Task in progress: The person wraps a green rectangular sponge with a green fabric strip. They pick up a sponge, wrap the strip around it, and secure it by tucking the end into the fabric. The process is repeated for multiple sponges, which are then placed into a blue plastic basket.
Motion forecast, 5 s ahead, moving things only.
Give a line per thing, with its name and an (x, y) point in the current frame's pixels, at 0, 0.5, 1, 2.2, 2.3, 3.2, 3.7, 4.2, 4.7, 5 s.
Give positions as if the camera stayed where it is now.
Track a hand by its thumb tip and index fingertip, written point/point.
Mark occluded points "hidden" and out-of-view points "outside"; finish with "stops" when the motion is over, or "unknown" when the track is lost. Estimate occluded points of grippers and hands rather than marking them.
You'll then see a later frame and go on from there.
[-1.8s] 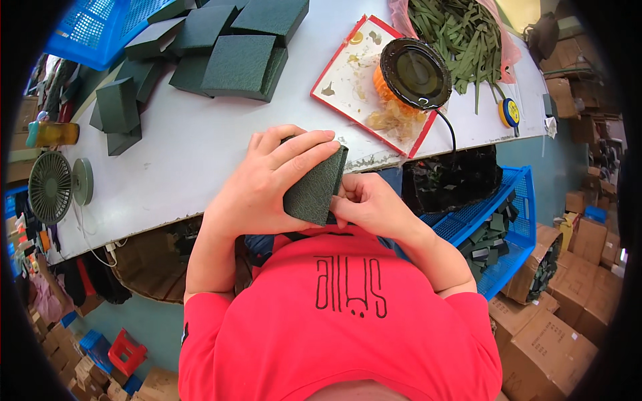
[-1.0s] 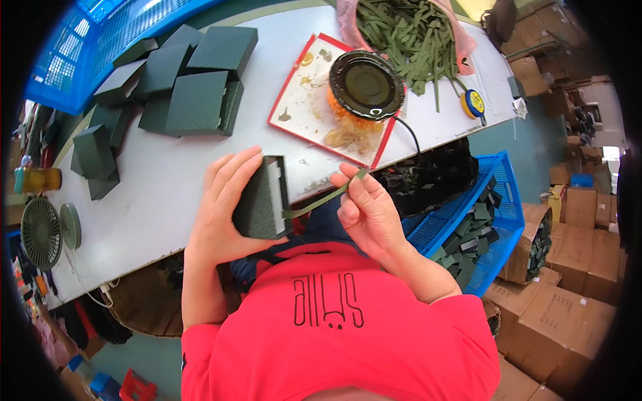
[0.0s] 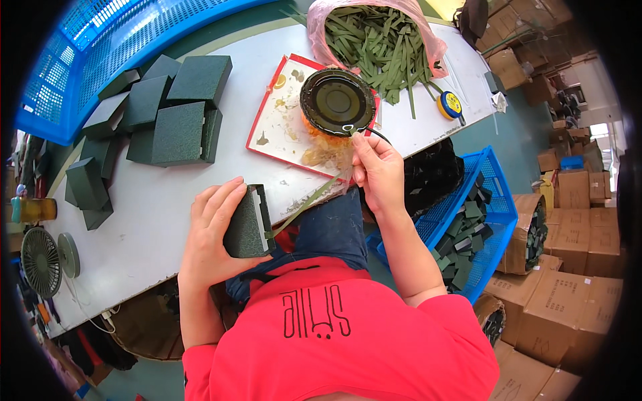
dark green paper gift box: (248, 222) (252, 227) (257, 233) (262, 236) (264, 235) (198, 222) (163, 205) (210, 211) (220, 213) (233, 209)
olive green ribbon strip: (317, 194) (323, 199) (312, 259) (313, 241) (296, 236) (224, 158) (218, 184) (213, 211) (220, 211) (230, 204)
olive green ribbon strip: (411, 99) (411, 99) (411, 99) (411, 99) (411, 99) (411, 99) (408, 104) (404, 112) (388, 169) (356, 204)
right hand: (360, 134)/(355, 145) (359, 137)/(362, 147) (300, 205)/(304, 209) (291, 207)/(288, 219) (292, 205)/(290, 218) (418, 112)/(421, 114) (417, 118)/(418, 109) (418, 127)/(408, 117) (390, 164)/(392, 157) (354, 169)/(350, 158)

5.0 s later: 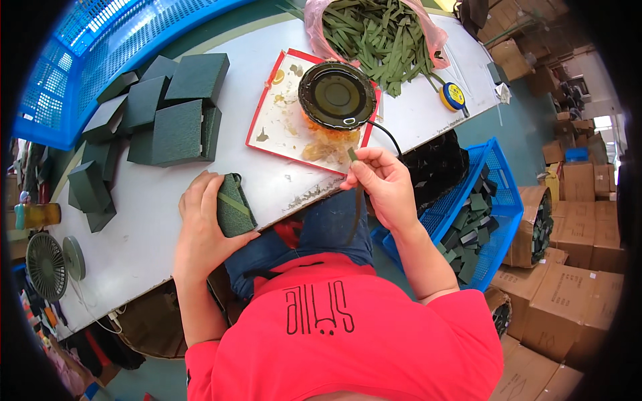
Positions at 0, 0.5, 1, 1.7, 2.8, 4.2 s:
dark green paper gift box: (235, 207) (236, 207) (236, 208) (241, 214) (256, 223) (235, 212)
olive green ribbon strip: (232, 202) (233, 203) (233, 204) (239, 208) (257, 218) (230, 211)
olive green ribbon strip: (358, 198) (352, 170) (352, 172) (322, 179) (280, 243) (305, 200)
left hand: (248, 232)/(220, 179) (249, 235)/(226, 188) (249, 236)/(226, 189) (258, 245)/(233, 192) (268, 253)/(253, 201) (261, 243)/(224, 191)
right hand: (355, 163)/(351, 152) (352, 133)/(350, 138) (350, 128)/(351, 139) (328, 175)/(334, 182) (287, 232)/(283, 232) (356, 165)/(337, 157)

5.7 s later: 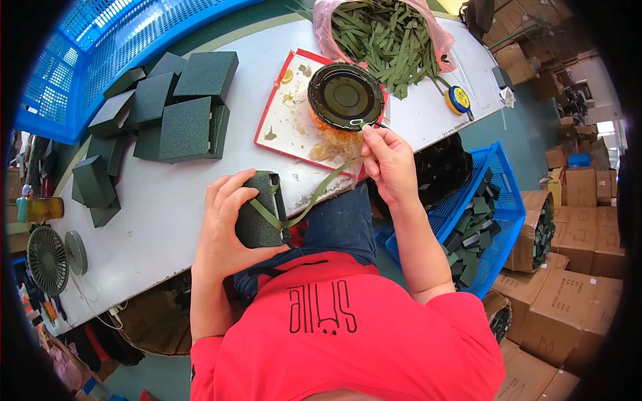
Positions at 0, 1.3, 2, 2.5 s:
dark green paper gift box: (262, 211) (272, 227) (271, 223) (281, 225)
olive green ribbon strip: (259, 207) (272, 219) (269, 214) (285, 221)
olive green ribbon strip: (323, 187) (320, 250) (320, 223) (311, 200)
left hand: (279, 244)/(257, 192) (288, 264)/(272, 201) (288, 259)/(268, 184) (291, 258)/(283, 195)
right hand: (369, 127)/(366, 138) (296, 201)/(305, 207) (330, 168)/(317, 170) (297, 205)/(303, 211)

